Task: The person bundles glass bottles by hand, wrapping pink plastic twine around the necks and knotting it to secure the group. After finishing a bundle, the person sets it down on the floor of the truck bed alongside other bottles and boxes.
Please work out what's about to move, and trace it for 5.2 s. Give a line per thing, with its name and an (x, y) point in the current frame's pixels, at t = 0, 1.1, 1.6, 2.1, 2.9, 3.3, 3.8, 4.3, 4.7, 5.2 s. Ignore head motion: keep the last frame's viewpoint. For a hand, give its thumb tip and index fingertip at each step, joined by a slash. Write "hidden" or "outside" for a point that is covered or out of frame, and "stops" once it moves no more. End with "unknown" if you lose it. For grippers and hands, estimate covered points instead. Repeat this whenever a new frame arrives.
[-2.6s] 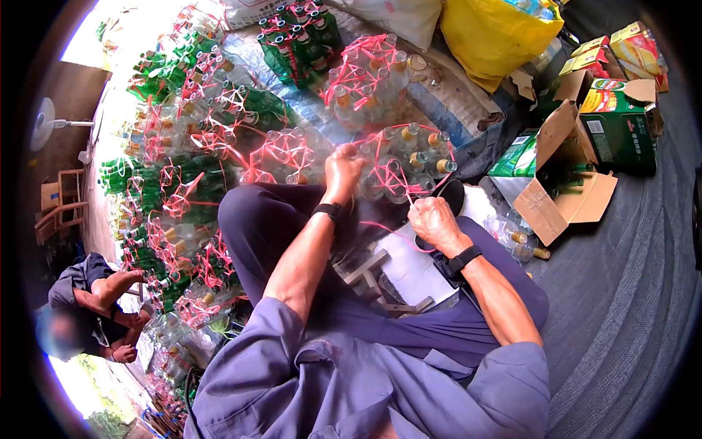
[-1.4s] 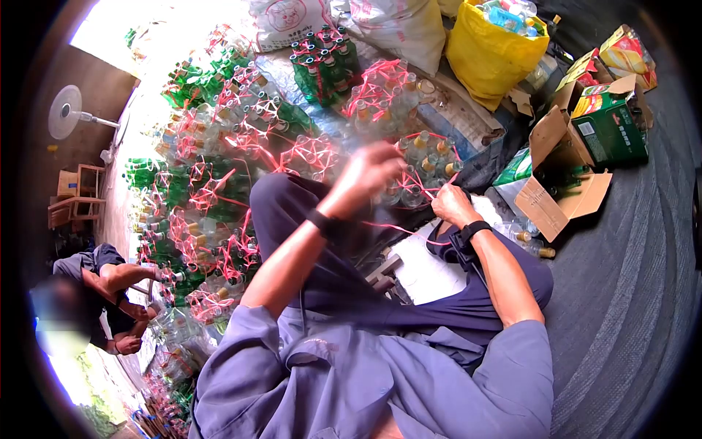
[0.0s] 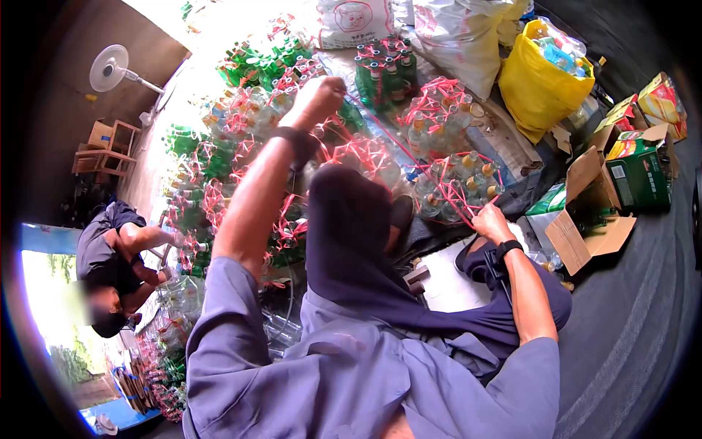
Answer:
bundle of clear glass bottles: (458, 187) (459, 190) (459, 190) (459, 190) (471, 176) stops
pink plastic twine: (456, 207) (467, 212) (465, 215) (470, 210) (473, 210) (476, 209) (479, 209) stops
left hand: (340, 91)/(345, 91) (452, 294)/(461, 282) (447, 264)/(455, 250) (456, 210)/(455, 203) (465, 209)/(457, 172) (465, 204)/(457, 172) (461, 201)/(457, 173) (471, 206)/(458, 171) (467, 204)/(457, 172) (465, 200)/(458, 174)
right hand: (478, 217)/(481, 220) (479, 217)/(480, 219) (475, 220)/(477, 220) (479, 218)/(481, 221) (483, 218)/(483, 219) (485, 216)/(486, 218) (489, 215)/(489, 220) (493, 213)/(493, 217) (493, 216)/(493, 219) (495, 219)/(496, 222)

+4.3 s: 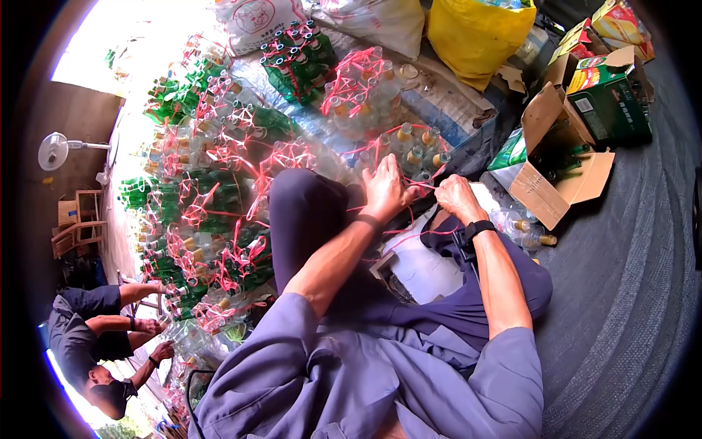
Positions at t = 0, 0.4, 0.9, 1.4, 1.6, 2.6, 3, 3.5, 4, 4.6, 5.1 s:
pink plastic twine: (424, 185) (426, 185) (431, 183) (431, 183) (431, 181) (433, 190) (435, 189) (431, 184) (432, 182) (425, 173) (429, 172)
left hand: (414, 186)/(389, 152) (409, 184)/(389, 153) (406, 180)/(391, 154) (405, 180)/(390, 155) (405, 180)/(390, 155) (422, 189)/(417, 178) (419, 181)/(414, 179) (415, 177)/(413, 176) (424, 183)/(418, 182) stops
right hand: (441, 188)/(443, 190) (442, 190)/(443, 192) (447, 191)/(450, 194) (444, 185)/(450, 190) (445, 181)/(451, 186) (446, 192)/(451, 196) (446, 193)/(450, 196) (444, 177)/(450, 182) (443, 166)/(448, 174) (430, 156)/(438, 162) (439, 162)/(444, 165)

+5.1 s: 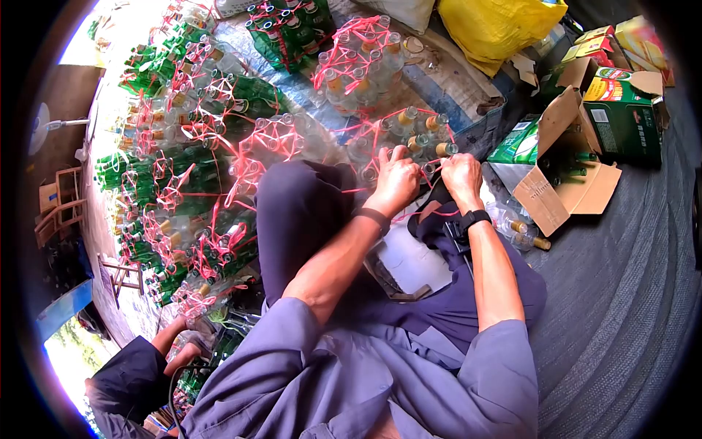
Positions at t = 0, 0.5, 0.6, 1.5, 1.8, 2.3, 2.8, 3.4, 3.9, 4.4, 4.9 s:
bundle of clear glass bottles: (406, 143) (407, 140) (408, 140) (409, 140) (412, 141) (416, 147) (412, 148) (413, 146) (409, 152) (409, 160) (406, 159)
pink plastic twine: (431, 165) (436, 164) (435, 163) (434, 165) (437, 167) (435, 166) (436, 167) (443, 172) (440, 182) (433, 184) (425, 189)
left hand: (418, 172)/(414, 174) (419, 172)/(417, 166) (420, 170)/(422, 157) (429, 171)/(439, 148) (423, 165)/(428, 157) (416, 126)/(420, 125) (414, 128)/(414, 127) (418, 177)/(414, 139) (405, 174)/(413, 142) (395, 186)/(368, 142) (398, 182)/(358, 149)
right hand: (444, 155)/(448, 158) (444, 158)/(444, 161) (439, 157)/(439, 162) (427, 155)/(436, 163) (434, 161)/(435, 162) (444, 163)/(451, 169) (447, 167)/(454, 174) (455, 177)/(453, 186) (453, 194)/(454, 196) (446, 194)/(446, 197) (435, 194)/(437, 197)

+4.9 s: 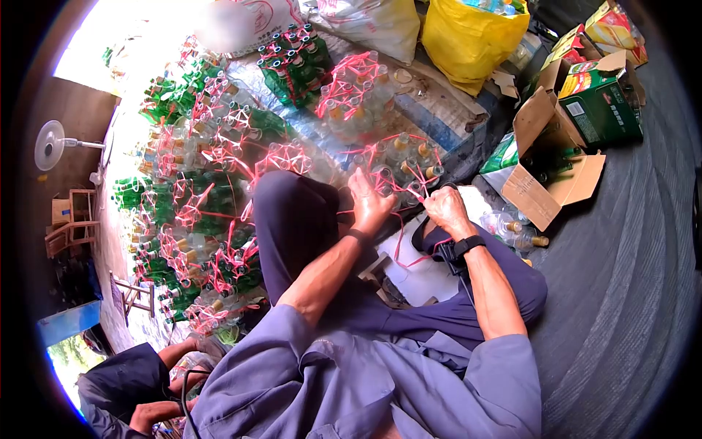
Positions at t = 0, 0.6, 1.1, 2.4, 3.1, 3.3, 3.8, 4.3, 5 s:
bundle of clear glass bottles: (399, 170) (399, 168) (400, 167) (390, 172) (387, 178) (387, 177) (387, 181) (392, 174) (394, 172)
pink plastic twine: (418, 194) (416, 193) (408, 194) (392, 200) (405, 203) (407, 203) (411, 203) (418, 202) (426, 202)
left hand: (394, 192)/(357, 165) (387, 190)/(356, 163) (381, 184)/(356, 149) (375, 192)/(359, 150) (371, 199)/(354, 157) (371, 199)/(352, 159) (376, 193)/(366, 165) (404, 205)/(402, 165) (404, 200)/(403, 166)
right hand: (427, 197)/(430, 201) (426, 196)/(429, 202) (417, 198)/(421, 206) (393, 208)/(398, 214) (421, 213)/(425, 215) (422, 213)/(426, 214) (429, 207)/(432, 206) (432, 208)/(435, 206) (443, 212)/(448, 213)

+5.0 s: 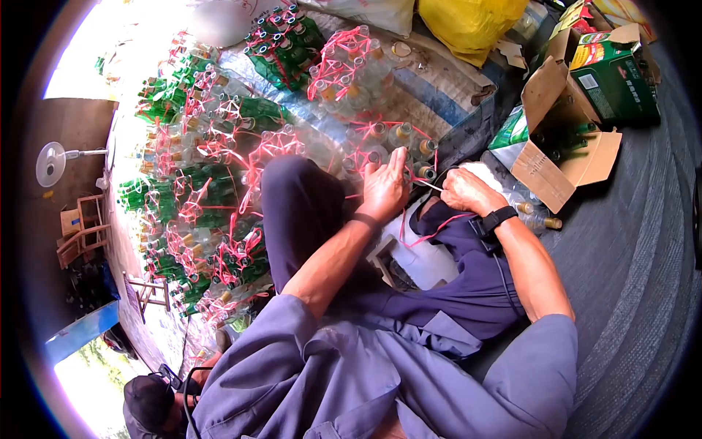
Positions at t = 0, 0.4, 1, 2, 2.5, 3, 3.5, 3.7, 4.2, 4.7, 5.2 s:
pink plastic twine: (428, 184) (428, 183) (428, 185) (431, 166) (432, 160) (433, 163) (432, 161) (425, 160) (420, 158) (421, 157) (419, 163)
left hand: (405, 183)/(401, 147) (410, 185)/(401, 147) (412, 177)/(402, 146) (409, 179)/(401, 148) (423, 167)/(428, 161) (421, 169)/(428, 166) (418, 159)/(423, 154) (411, 159)/(412, 153) (396, 150)/(396, 145) (395, 152)/(396, 150) (370, 164)/(359, 141)
right hand: (447, 195)/(452, 196) (448, 189)/(454, 190) (449, 194)/(452, 194) (444, 151)/(448, 154) (434, 156)/(438, 156) (435, 165)/(439, 164) (434, 164)/(438, 163) (437, 163)/(438, 161) (436, 157)/(441, 159) stops

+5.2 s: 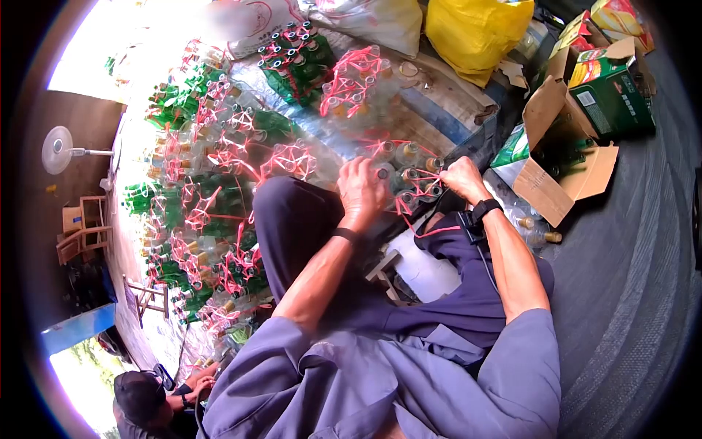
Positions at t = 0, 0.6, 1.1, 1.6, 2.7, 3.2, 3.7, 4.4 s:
bundle of clear glass bottles: (401, 176) (398, 174) (402, 174) (399, 171) (398, 173) (399, 172) (393, 179) (382, 196)
pink plastic twine: (426, 180) (421, 185) (419, 197) (407, 208) (433, 209) (434, 209) (428, 208) (403, 204)
left hand: (380, 179)/(370, 157) (365, 176)/(355, 170) (370, 168)/(361, 161) (375, 150)/(364, 136) (422, 208)/(412, 174) (420, 204)/(412, 175) (416, 190)/(407, 165) (366, 169)/(362, 164)
right hand: (443, 174)/(449, 174) (442, 185)/(445, 185) (433, 197)/(436, 202) (415, 205)/(418, 214) (449, 213)/(448, 214) (447, 211)/(451, 212) (442, 211)/(445, 210) (431, 210)/(434, 208)

